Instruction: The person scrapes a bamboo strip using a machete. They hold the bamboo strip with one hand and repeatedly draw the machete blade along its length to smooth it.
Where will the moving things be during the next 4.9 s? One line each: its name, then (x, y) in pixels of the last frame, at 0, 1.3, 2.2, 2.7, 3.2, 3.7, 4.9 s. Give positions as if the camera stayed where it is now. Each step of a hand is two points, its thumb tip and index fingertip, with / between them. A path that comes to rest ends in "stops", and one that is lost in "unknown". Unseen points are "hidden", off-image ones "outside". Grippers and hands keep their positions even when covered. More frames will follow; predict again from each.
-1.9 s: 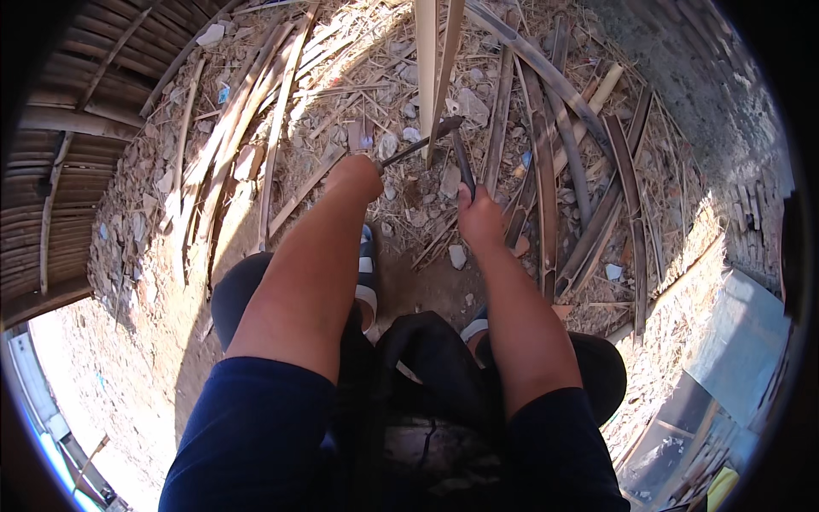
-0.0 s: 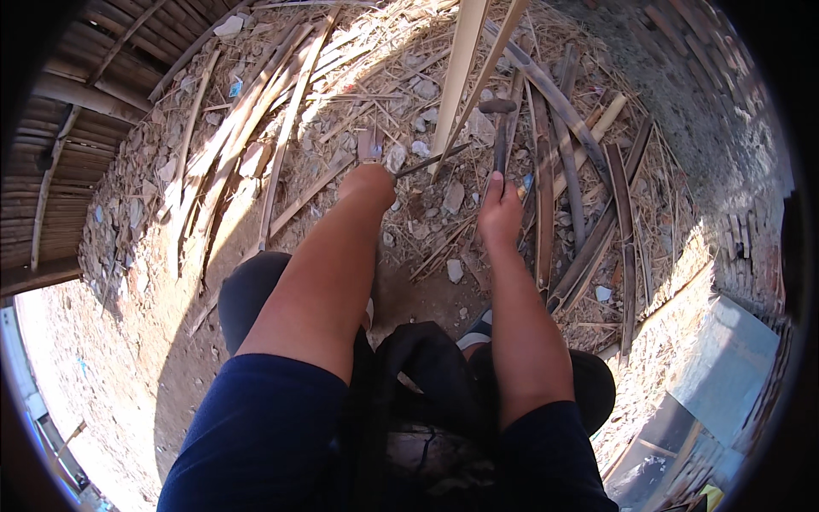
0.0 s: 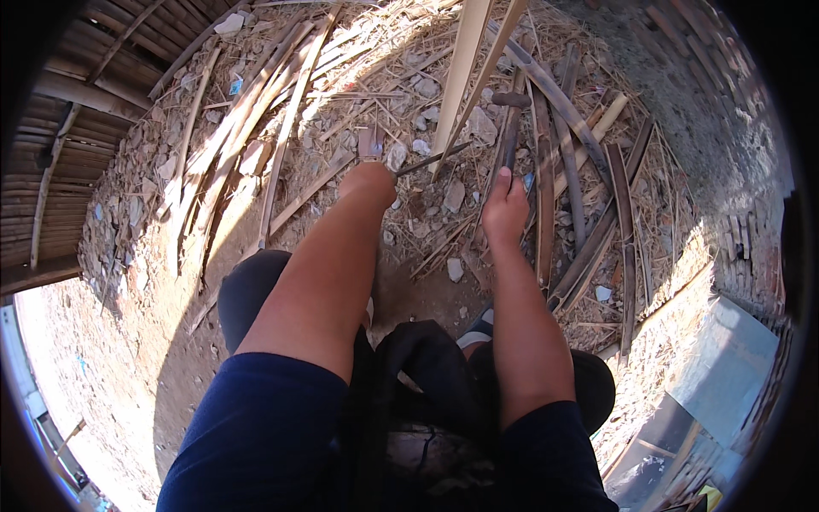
hammer: (509, 133) (474, 181) (508, 144) (510, 139) (508, 136) (495, 150) (629, 187)
pale split bamboo strip: (462, 61) (453, 64) (456, 66) (460, 69) (461, 68) (508, 65) (294, 108)
pale split bamboo strip: (490, 67) (477, 66) (482, 71) (486, 74) (496, 69) (585, 102) (547, 143)
left hand: (385, 189)/(378, 185) (383, 190)/(378, 185) (382, 196)/(383, 189) (384, 197)/(382, 192) (383, 201)/(387, 194) (393, 201)/(392, 195) (419, 190)/(394, 196)
right hand: (498, 173)/(497, 185) (478, 202)/(482, 212) (491, 184)/(494, 197) (490, 178)/(489, 191) (493, 175)/(490, 190) (493, 182)/(485, 199) (625, 195)/(603, 205)

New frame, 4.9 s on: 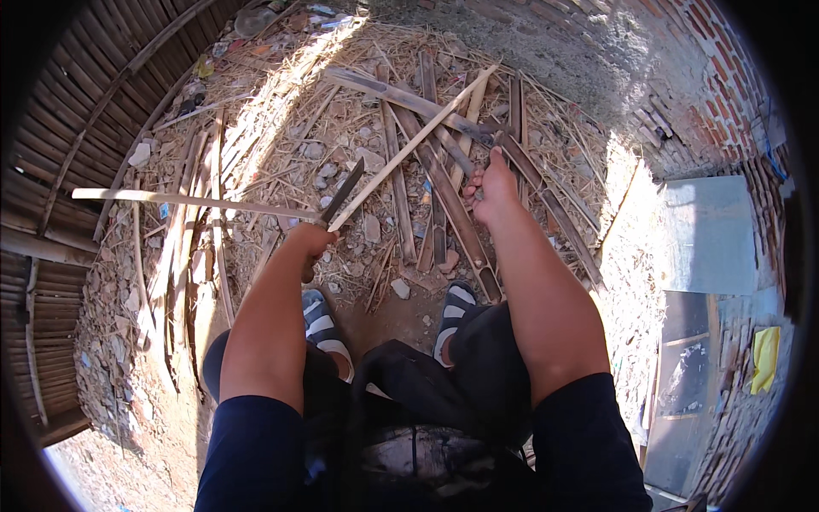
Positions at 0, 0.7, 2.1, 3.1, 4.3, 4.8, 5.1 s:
machete with wooden handle: (335, 205) (333, 191) (408, 203) (559, 202) (590, 322) (658, 426) (618, 432)
hammer: (496, 143) (556, 345) hidden hidden hidden hidden hidden
left hand: (339, 235)/(321, 248) (329, 239)/(313, 250) (400, 274)/(413, 262) outside/(322, 503) unknown
right hand: (498, 151)/(481, 170) (550, 362)/(543, 372) (576, 301)/(573, 287) (524, 291)/(527, 282) (558, 447)/(572, 406) (599, 508)/(613, 495) (579, 502)/(589, 486)

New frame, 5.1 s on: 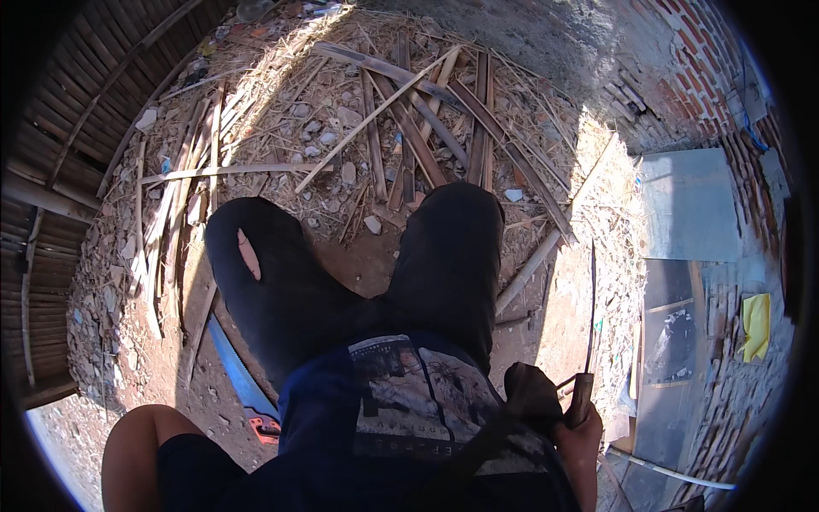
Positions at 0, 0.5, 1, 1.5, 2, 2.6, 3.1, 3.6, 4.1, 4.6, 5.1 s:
machete with wooden handle: (590, 343) (592, 263) (406, 132) (379, 166) (396, 167) (399, 142) (428, 135) (436, 125) (365, 69) (399, 110) (463, 79)
pale split bamboo strip: (374, 115) (374, 115) (374, 115) (374, 115) (390, 110) (348, 92) (262, 65) (215, 62) (218, 49) (253, 71) (258, 51)
grey weathered bamboo slat: (388, 70) (388, 70) (388, 70) (388, 70) (388, 70) (388, 70) (388, 70) (388, 50) (387, 34) (402, 52) (423, 38)
brown weathered bamboo slat: (412, 136) (412, 136) (412, 136) (412, 136) (412, 136) (402, 115) (435, 118) (420, 99) (428, 94) (428, 94) (448, 79)
right hand: (560, 428)/(568, 410) (571, 370)/(571, 362) (428, 172)/(438, 184) (390, 183)/(414, 191) (410, 177)/(430, 188) (406, 160)/(423, 167) (434, 159)/(451, 166) (445, 146)/(461, 155) (388, 96)/(401, 98) (414, 126)/(430, 128) (457, 96)/(470, 105)

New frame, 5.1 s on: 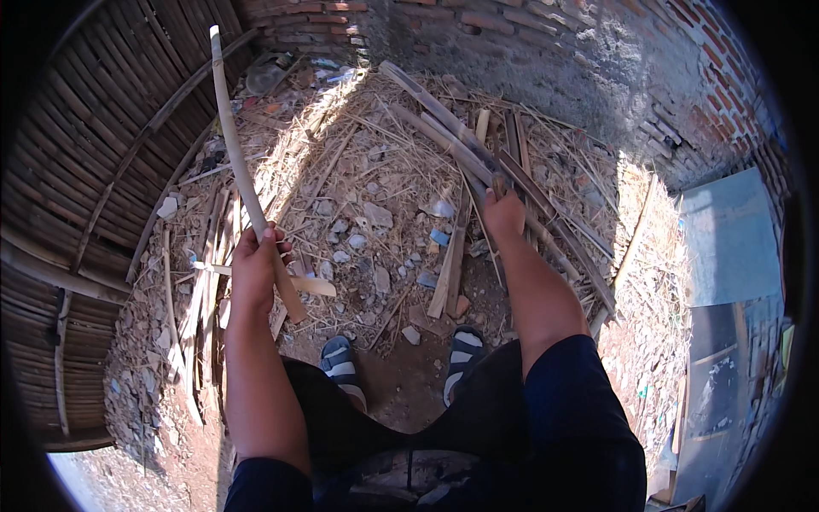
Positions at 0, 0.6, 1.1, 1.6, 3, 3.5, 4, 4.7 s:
machete with wooden handle: (493, 166) (457, 250) (458, 176) (467, 195) (618, 191) (618, 191) (397, 120) (487, 174)
pale split bamboo strip: (266, 278) (266, 278) (266, 278) (266, 278) (319, 321) (240, 240) (203, 338) (276, 318)
pale split bamboo strip: (246, 186) (234, 176) (307, 180) (452, 204) (585, 202) (584, 204) (248, 151) (248, 188)
brown weathered bamboo slat: (476, 166) (498, 200) stops
left hand: (271, 228)/(276, 226) (275, 222)/(280, 216) (349, 245)/(344, 235) (436, 316)/(424, 295) (362, 319)/(354, 305) (275, 237)/(239, 223) (237, 340)/(207, 327) (346, 310)/(324, 295)
right hand: (488, 191)/(504, 196) (473, 259)/(493, 257) (442, 229)/(450, 227) (426, 242)/(442, 235) (567, 191)/(575, 191) (564, 193)/(570, 192) (362, 207)/(384, 185) (461, 255)/(473, 242)

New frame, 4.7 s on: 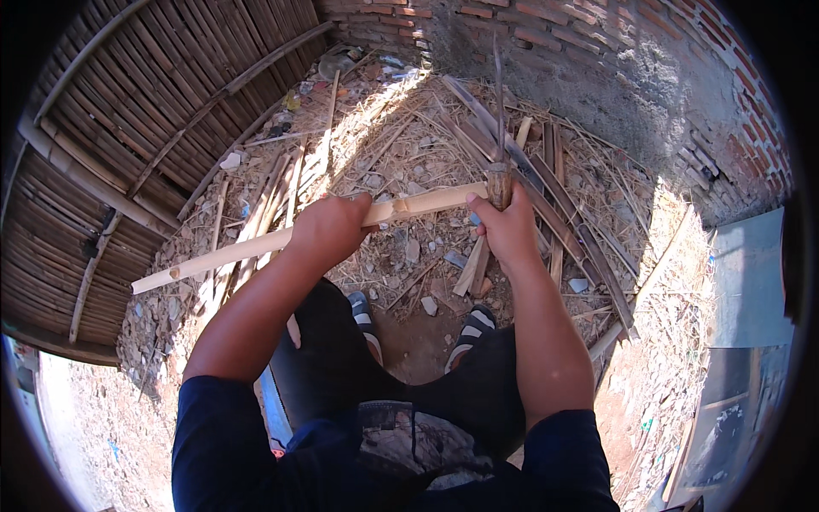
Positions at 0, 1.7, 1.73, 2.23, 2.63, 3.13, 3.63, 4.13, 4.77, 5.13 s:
machete with wooden handle: (499, 134) (507, 184) (507, 184) (488, 183) (465, 186) (468, 185) (445, 184) (432, 179) (423, 219) (436, 207)
pale split bamboo strip: (314, 230) (256, 190) (255, 184) (276, 188) (288, 145) (269, 175) (282, 172) (291, 122) (274, 148) (286, 143)
left hand: (373, 229)/(357, 213) (166, 175)/(189, 166) (180, 166)/(202, 159) (256, 162)/(252, 160) (252, 122)/(294, 128) (233, 151)/(279, 146) (243, 152)/(284, 154) (259, 94)/(297, 107) (255, 103)/(274, 115) (264, 94)/(283, 107)
right hand: (472, 195)/(486, 192) (496, 193)/(502, 201) (495, 194)/(501, 202) (479, 226)/(487, 231) (467, 234)/(485, 233) (465, 226)/(475, 232) (448, 231)/(459, 240) (440, 210)/(444, 214) (427, 239)/(439, 236) (437, 235)/(448, 233)

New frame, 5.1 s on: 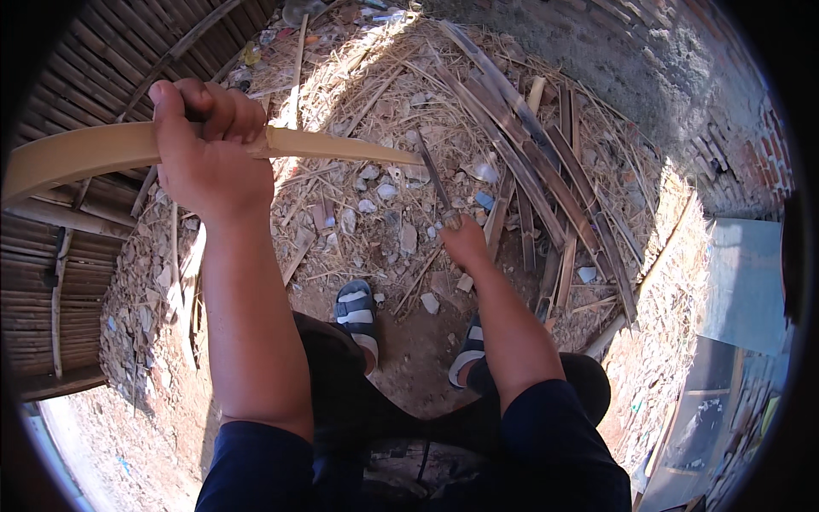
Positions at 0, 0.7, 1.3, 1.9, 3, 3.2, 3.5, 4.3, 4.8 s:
machete with wooden handle: (440, 192) (482, 198) (428, 228) (460, 226) (482, 184) (430, 271) (430, 253) (431, 220) (436, 242)
pale split bamboo strip: (230, 141) (250, 120) (236, 142) (261, 149) (280, 156) (268, 159) (271, 157) (246, 170) (245, 168)
left hand: (162, 87)/(201, 104) (191, 39)/(229, 54) (178, 73)/(200, 109) (220, 66)/(237, 109) (237, 76)/(254, 119) (230, 81)/(250, 126) (236, 78)/(254, 118) (180, 90)/(206, 123) (178, 94)/(205, 134)
right hand: (443, 231)/(454, 223) (465, 223)/(470, 228) (427, 268)/(438, 262) (451, 241)/(451, 246) (448, 244)/(462, 235) (431, 293)/(444, 281) (430, 293)/(444, 282) (428, 273)/(442, 267) (426, 275)/(433, 274)

